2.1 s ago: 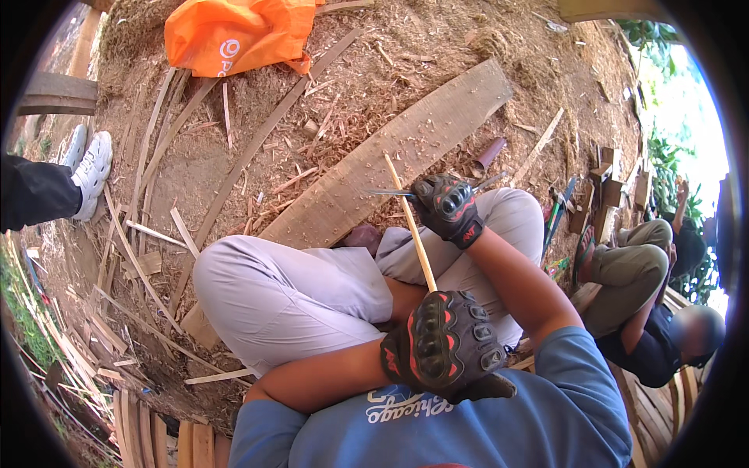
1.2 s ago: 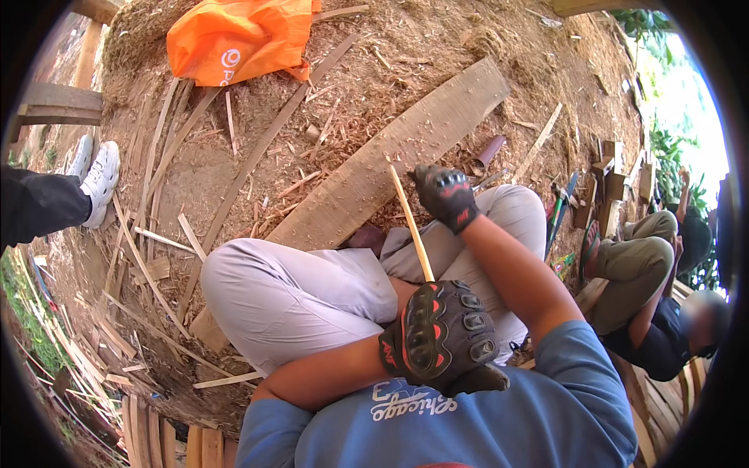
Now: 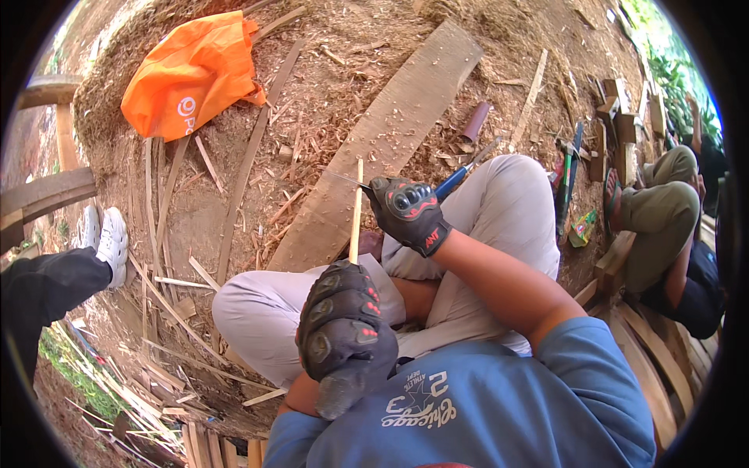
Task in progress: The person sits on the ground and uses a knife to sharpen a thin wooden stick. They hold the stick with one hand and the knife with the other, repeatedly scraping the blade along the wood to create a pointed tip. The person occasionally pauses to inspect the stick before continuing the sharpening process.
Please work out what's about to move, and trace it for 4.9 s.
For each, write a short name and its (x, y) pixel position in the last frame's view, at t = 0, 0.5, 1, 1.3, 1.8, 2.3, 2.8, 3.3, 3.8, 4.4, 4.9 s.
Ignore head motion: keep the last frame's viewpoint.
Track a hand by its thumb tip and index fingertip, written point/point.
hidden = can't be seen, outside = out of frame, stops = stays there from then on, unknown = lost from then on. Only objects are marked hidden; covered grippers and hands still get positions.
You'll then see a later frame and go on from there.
thin wooden stick: (356, 228) (358, 227) (356, 228) (357, 227) (367, 223) (364, 219) (357, 225) (321, 221) (363, 226) (387, 233) (379, 237)
knife: (363, 187) (364, 179) (358, 187) (365, 182) (369, 180) (353, 189) (362, 183) (409, 159) (385, 163) (375, 165) (385, 154)
left hand: (372, 350)/(367, 322) (332, 371)/(353, 334) (303, 400)/(345, 332) (305, 408)/(338, 334) (316, 415)/(347, 331) (301, 415)/(338, 334) (238, 390)/(307, 324) (170, 301)/(257, 289) (357, 293)/(355, 295) (450, 388)/(463, 317) (447, 368)/(452, 341)
right hand: (372, 196)/(382, 196) (375, 188)/(383, 188) (366, 193)/(375, 195) (372, 194)/(379, 195) (375, 192)/(379, 192) (359, 205)/(363, 202) (363, 198)/(367, 197) (399, 170)/(399, 172) (393, 176)/(384, 185) (367, 174)/(370, 191) (395, 165)/(394, 174)

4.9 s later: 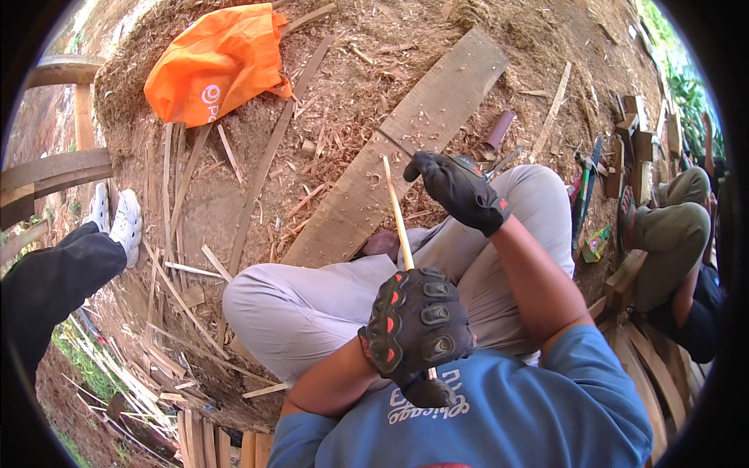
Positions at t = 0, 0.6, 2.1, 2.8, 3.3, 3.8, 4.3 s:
thin wooden stick: (403, 236) (390, 230) (389, 224) (317, 201) (333, 205) (331, 211) (351, 220)
knife: (411, 156) (394, 180) (393, 166) (392, 178) (388, 179) (400, 171) (396, 176)
left hand: (459, 372)/(467, 345) (439, 363)/(449, 343) (370, 393)/(398, 329) (151, 263)/(225, 272) (172, 275)/(260, 288) (179, 292)/(261, 284) (213, 343)/(303, 299)
right hand: (421, 167)/(417, 176) (404, 188)/(407, 192) (405, 176)/(401, 174) (406, 190)/(406, 189) stops

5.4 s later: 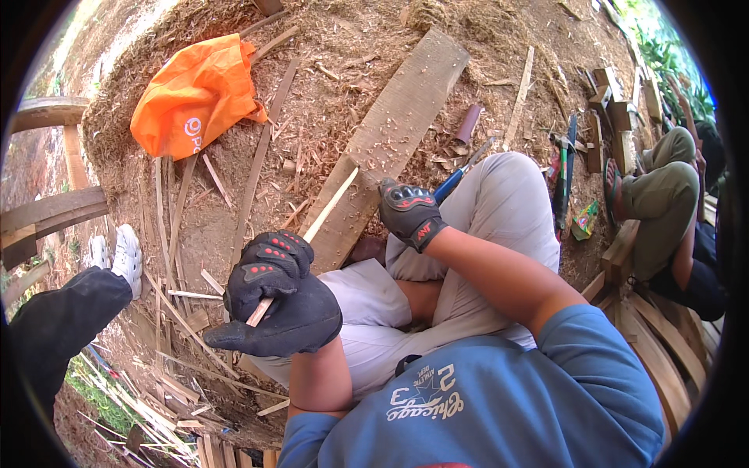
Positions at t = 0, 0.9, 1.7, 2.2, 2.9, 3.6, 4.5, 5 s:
thin wooden stick: (317, 222) (295, 223) (285, 233) (324, 283) (383, 380) (449, 277) (416, 351) (411, 349)
knife: (378, 184) (375, 184) (381, 181) (489, 190) (602, 316) (551, 351) (447, 363) (457, 343)
left hand: (206, 348)/(286, 290) (172, 320)/(239, 277) (166, 289)/(228, 259) (153, 336)/(201, 351) (184, 376)/(220, 376) (327, 205)/(352, 211) (459, 393)/(451, 381) (444, 380)/(435, 378)
right hand: (385, 202)/(387, 197) (386, 198)/(388, 195) (390, 187)/(391, 185) (478, 195)/(458, 193) (584, 325)/(565, 304) (525, 347)/(525, 335) (432, 366)/(431, 351) (449, 365)/(437, 343)

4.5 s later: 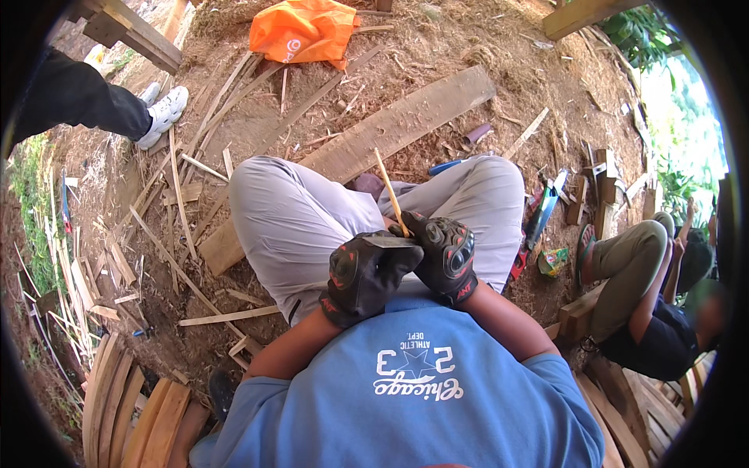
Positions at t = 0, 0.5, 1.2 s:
knife: (412, 242) (426, 223) (407, 230)
left hand: (419, 257)/(412, 252) (408, 244)/(397, 252) (409, 257)/(391, 251)
right hand: (398, 242)/(403, 219) (414, 243)/(409, 221) (421, 232)/(419, 227)

